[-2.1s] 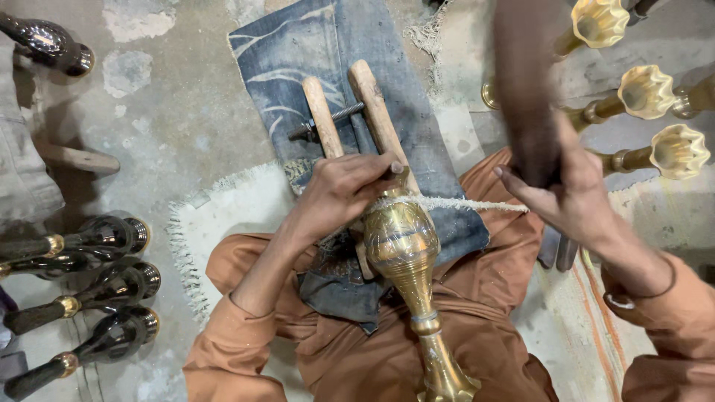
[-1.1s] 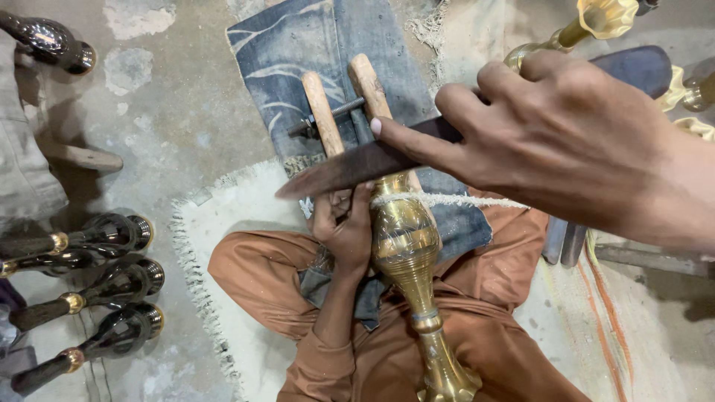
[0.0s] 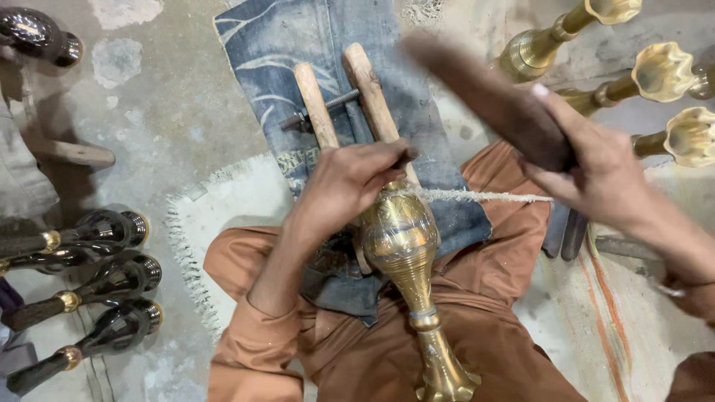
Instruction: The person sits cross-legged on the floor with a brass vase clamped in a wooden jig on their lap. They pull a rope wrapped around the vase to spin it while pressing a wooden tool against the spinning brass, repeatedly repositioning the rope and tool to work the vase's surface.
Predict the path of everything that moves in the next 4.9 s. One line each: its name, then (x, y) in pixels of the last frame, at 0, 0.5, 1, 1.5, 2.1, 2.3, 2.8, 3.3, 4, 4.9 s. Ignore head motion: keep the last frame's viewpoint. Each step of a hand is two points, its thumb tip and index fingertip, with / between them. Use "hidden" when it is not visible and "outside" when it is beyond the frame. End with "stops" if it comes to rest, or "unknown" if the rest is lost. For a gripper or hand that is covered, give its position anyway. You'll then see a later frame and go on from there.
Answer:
dark wooden striking stick: (497, 103) (468, 178) (497, 214) (442, 237) (484, 220) (502, 208) (514, 150) (552, 175) (474, 196) (469, 183)
small metal chisel: (403, 161) (361, 154) (314, 147) (296, 162) (372, 149) (406, 149) (424, 154) (435, 163) (429, 179) (432, 174)
left hand: (398, 176)/(404, 153) (400, 178)/(422, 171) (340, 155)/(328, 139) (318, 174)/(309, 162) (384, 170)/(379, 139) (415, 166)/(415, 134) (411, 171)/(426, 142) (420, 174)/(444, 157) (414, 180)/(442, 177) (403, 175)/(432, 172)
right hand: (532, 158)/(534, 91) (495, 207)/(533, 164) (463, 274)/(472, 256) (427, 323)/(422, 269) (459, 276)/(459, 246) (488, 262)/(495, 219) (506, 207)/(548, 166) (479, 223)/(520, 190) (451, 237)/(499, 201) (468, 218)/(511, 186)

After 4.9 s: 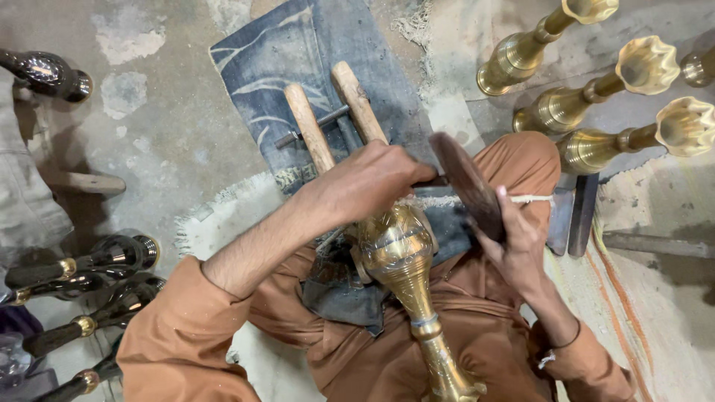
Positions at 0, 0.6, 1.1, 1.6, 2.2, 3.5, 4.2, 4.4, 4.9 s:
dark wooden striking stick: (469, 186) (482, 176) (611, 130) (466, 149) (445, 142) (628, 146) (507, 149) (644, 129) (544, 111)
small metal chisel: (429, 181) (420, 163) (422, 170) (399, 168) (371, 177) (424, 171) (417, 166) (416, 172) (402, 170)
left hand: (401, 184)/(429, 179) (409, 181)/(423, 160) (404, 180)/(428, 166) (401, 182)/(408, 164) (382, 177)/(373, 161) (414, 184)/(437, 161) (404, 185)/(427, 155) (405, 188)/(425, 158) (401, 185)/(412, 153)
right hand: (471, 221)/(512, 187) (481, 225)/(512, 174) (516, 193)/(566, 162) (504, 179)/(510, 122) (520, 149)/(471, 105) (530, 193)/(596, 158) (525, 196)/(555, 145) (558, 180)/(633, 143) (515, 175)/(541, 119)

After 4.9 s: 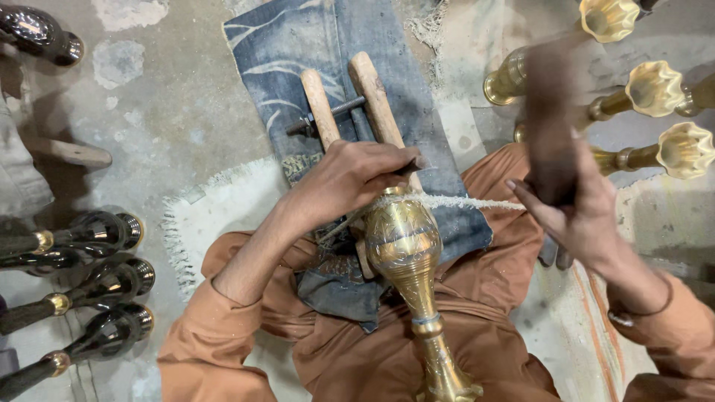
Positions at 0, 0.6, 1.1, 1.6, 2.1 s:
dark wooden striking stick: (552, 123) (507, 90) (440, 141) (451, 125) (388, 138)
small metal chisel: (408, 169) (384, 167) (363, 188) (345, 207) (348, 203)
left hand: (405, 183)/(419, 152) (389, 181)/(392, 150) (377, 180)/(373, 171) (363, 187)/(352, 179) (369, 184)/(361, 183)
right hand: (516, 183)/(550, 130) (558, 137)/(606, 50) (502, 142)/(459, 79) (470, 118)/(384, 112) (498, 138)/(435, 68)

